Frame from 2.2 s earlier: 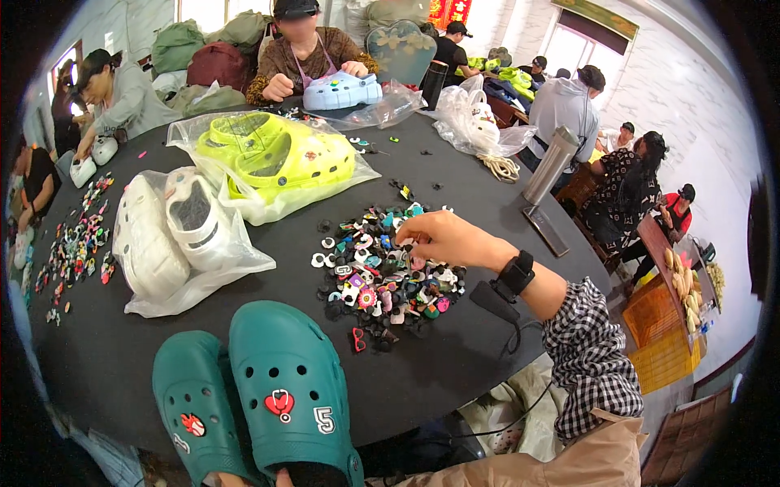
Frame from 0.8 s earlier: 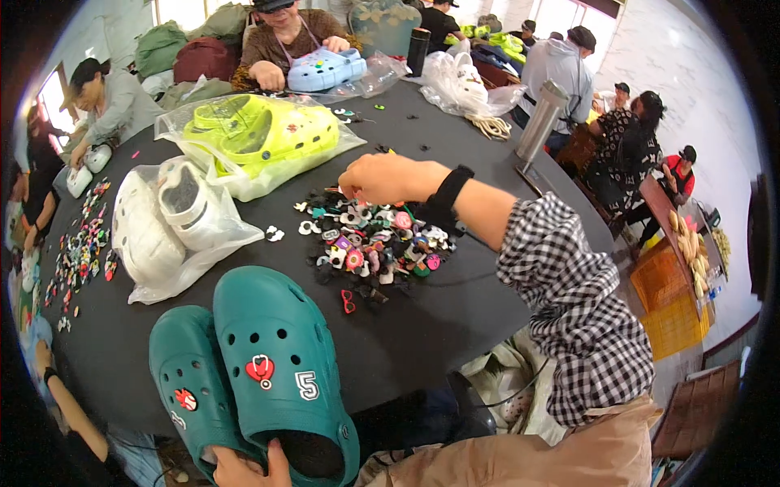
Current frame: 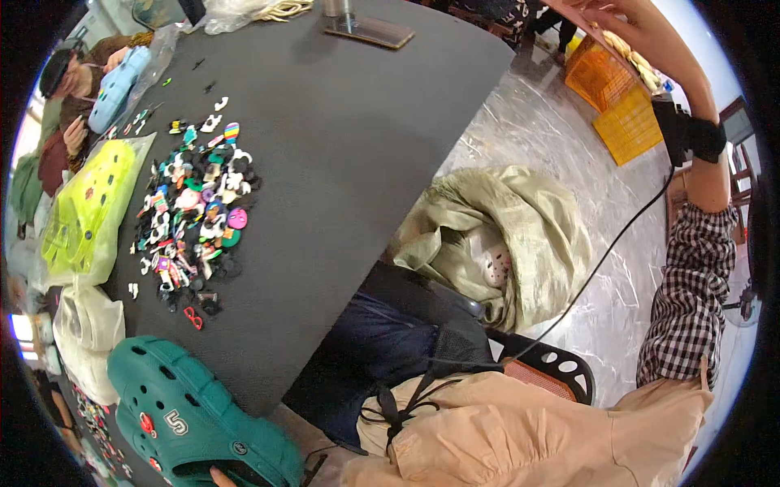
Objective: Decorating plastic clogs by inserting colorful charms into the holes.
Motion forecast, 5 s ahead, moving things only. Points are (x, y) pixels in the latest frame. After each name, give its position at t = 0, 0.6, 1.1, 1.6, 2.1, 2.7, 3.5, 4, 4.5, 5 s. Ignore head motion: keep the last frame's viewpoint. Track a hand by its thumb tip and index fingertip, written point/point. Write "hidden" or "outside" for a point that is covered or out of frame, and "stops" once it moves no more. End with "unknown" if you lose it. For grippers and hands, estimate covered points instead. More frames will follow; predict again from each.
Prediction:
teal clog with heart and number 5 charms: (195, 420) (192, 419) (196, 418) (147, 431) (140, 383) stops
teal clog with baseball charm: (144, 444) (136, 442) (144, 444) (109, 451) (130, 448) stops
left hand: (214, 464)/(207, 483) (204, 468)/(190, 479) (211, 468)/outside (164, 483)/(146, 486) (215, 485)/(215, 476) (297, 415)/(295, 411) (379, 264)/(386, 197) (416, 195)/(428, 99) (265, 272)/(261, 201) (266, 175)/(286, 129)
right hand: (586, 11)/(571, 4) (208, 195)/(191, 201) (183, 230)/(172, 229) (204, 169)/(184, 176) (229, 223)/(208, 226) (263, 132)/(254, 127) (386, 221)/(379, 217) (407, 264)/(410, 266) (366, 271)/(366, 272) (355, 277)/(349, 270)

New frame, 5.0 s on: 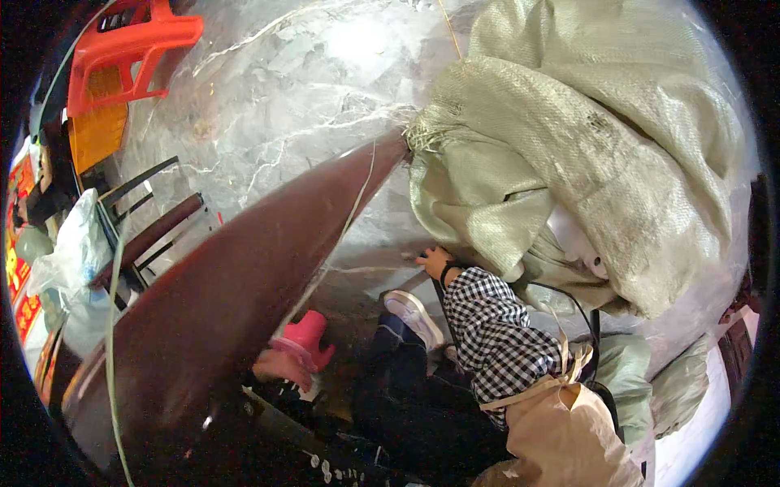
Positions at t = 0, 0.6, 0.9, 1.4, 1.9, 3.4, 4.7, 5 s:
small dark blue charm: (422, 254) (413, 279) (408, 293) (493, 267) hidden hidden hidden hidden
right hand: (426, 268)/(414, 262) (411, 268)/(404, 262) (417, 307)/(410, 305) (481, 274)/(479, 264) (587, 412)/(588, 392) outside outside outside

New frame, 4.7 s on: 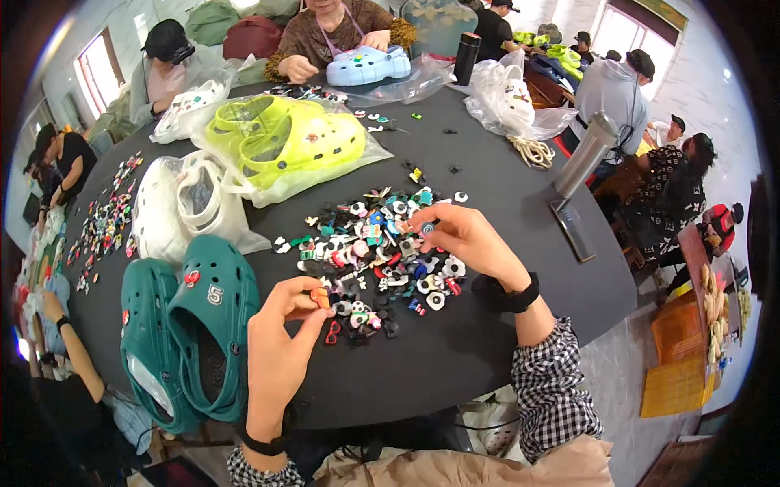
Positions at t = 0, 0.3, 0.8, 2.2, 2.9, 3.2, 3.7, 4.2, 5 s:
rainbow striped charm: (460, 232) (460, 232) (460, 232) (460, 232) (460, 232) (460, 232) (460, 232) (460, 232) (414, 230)
small orange charm: (321, 297) (319, 301) (327, 276) hidden hidden hidden hidden hidden hidden
left hand: (326, 311)/(322, 284) (321, 312)/(313, 289) (332, 287)/(320, 272) (315, 286)/(328, 252) (344, 330)/(324, 311) (337, 342)/(335, 311) (346, 312)/(343, 278) (376, 345)/(383, 295) (381, 337)/(389, 292)
right hand: (427, 236)/(412, 223) (406, 259)/(389, 254) (398, 258)/(398, 253) (449, 246)/(432, 241) (447, 284)/(451, 272) (426, 257)/(424, 248) (433, 250)/(416, 244) (402, 248)/(386, 240) (346, 208)/(349, 207)

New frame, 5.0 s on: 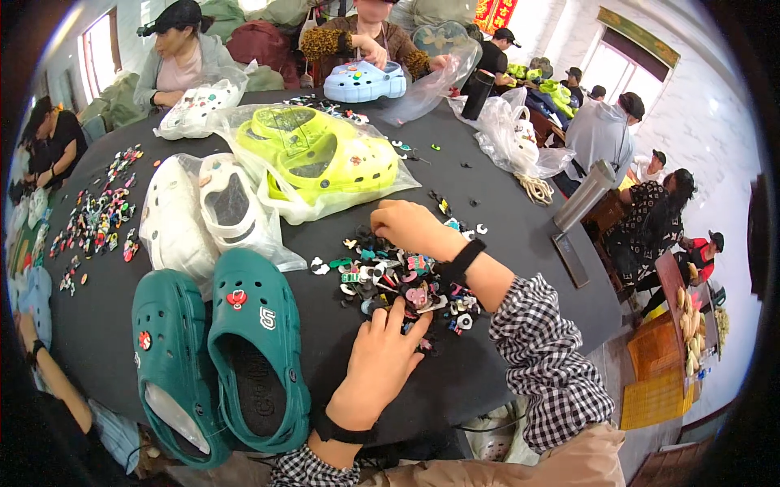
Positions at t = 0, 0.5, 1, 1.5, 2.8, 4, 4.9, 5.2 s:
teal clog with heart and number 5 charms: (257, 343) (257, 343) (257, 343) (257, 343) (281, 414) (318, 403) (291, 395) (291, 395)
round pink scalloped charm: hidden hidden hidden hidden hidden (417, 267) (413, 261) (505, 201)
rainbow striped charm: (443, 255) (415, 253) (426, 262) (424, 266) (418, 264) hidden hidden (420, 263)
round red charm: hidden hidden hidden hidden hidden (437, 275) (488, 235) (502, 223)
left hand: (416, 355)/(428, 313) (413, 357)/(428, 314) (416, 349)/(424, 307) (391, 402)/(384, 350) outside/(250, 451) (297, 472)/(290, 427) (253, 485)/(231, 432) (254, 427)/(244, 361)
right hand: (378, 231)/(380, 230) (418, 240)/(410, 244) (437, 253)/(426, 254) (435, 257)/(424, 260) (427, 258)/(425, 258) (425, 255)/(417, 261) (424, 258)/(412, 259) (510, 199)/(504, 197)

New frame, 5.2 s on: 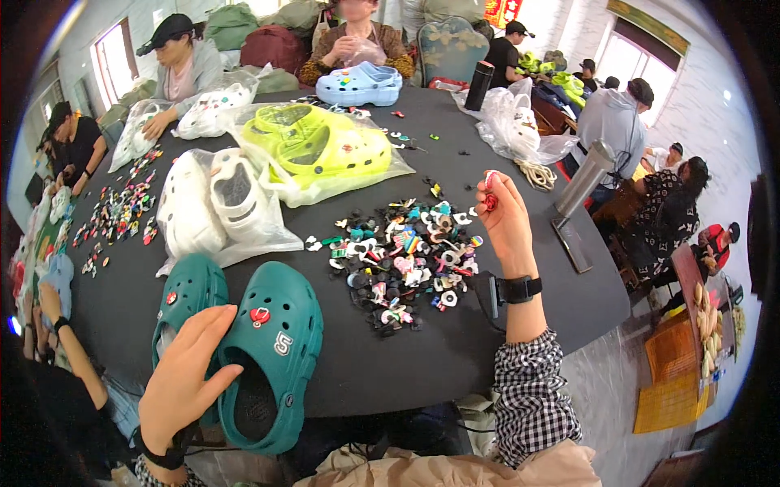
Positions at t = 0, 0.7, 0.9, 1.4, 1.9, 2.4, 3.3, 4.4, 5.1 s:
teal clog with baseball charm: (189, 298) (189, 298) (196, 312) (196, 326) (198, 342) (196, 348) (199, 363) stops
round pink scalloped charm: (491, 180) hidden hidden hidden hidden hidden (361, 273) (282, 307) (274, 311)
round red charm: (490, 202) hidden hidden hidden hidden hidden hidden (311, 277) hidden
left hand: (234, 377)/(232, 313) (207, 361)/(188, 312) (206, 374)/(186, 324) (193, 382)/(163, 319) (223, 405)/(190, 353) (211, 412)/(178, 356) (255, 398)/(235, 326) (292, 404)/(284, 360) (292, 397)/(286, 359)
right hand: (496, 178)/(490, 177) (448, 232)/(453, 231) (452, 225)/(455, 222) (437, 235)/(437, 226) (432, 225)/(433, 212) (437, 226)/(433, 223) (358, 278)/(350, 275) (286, 300)/(278, 292) (273, 305)/(271, 292)

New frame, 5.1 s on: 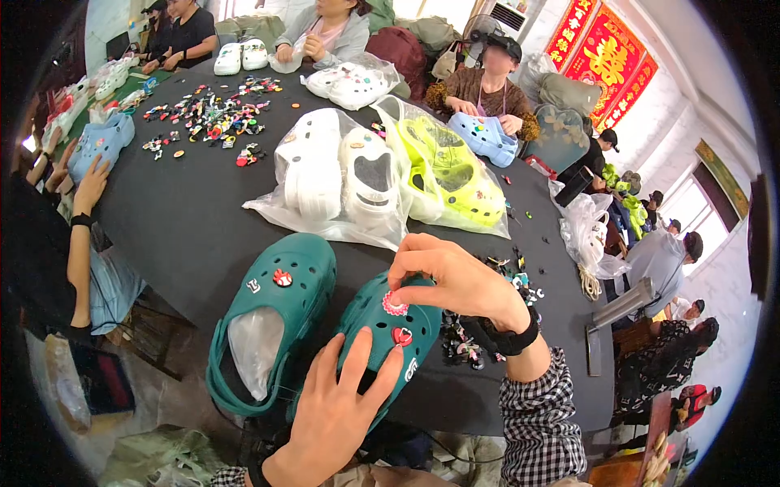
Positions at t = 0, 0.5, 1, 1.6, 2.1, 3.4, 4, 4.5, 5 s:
teal clog with heart and number 5 charms: (384, 341) (389, 350) (385, 358) (387, 364) (374, 351) (364, 338) (359, 345) stops
round pink scalloped charm: (395, 304) (409, 317) (407, 325) (411, 336) (378, 317) (373, 286) stops
left hand: (369, 386)/(398, 352) (374, 393)/(408, 357) (377, 402)/(410, 378) (383, 403)/(408, 386) (339, 400)/(373, 369) (356, 383)/(356, 340) (233, 367)/(243, 314) (277, 355)/(285, 294) (278, 376)/(288, 300)
right hand: (398, 299)/(399, 286) (408, 315)/(411, 304) (414, 327)/(404, 300) (409, 335)/(394, 287) (426, 265)/(418, 251) (445, 258)/(438, 260) (437, 285)/(422, 270) (449, 274)/(432, 271) (371, 267)/(355, 263)

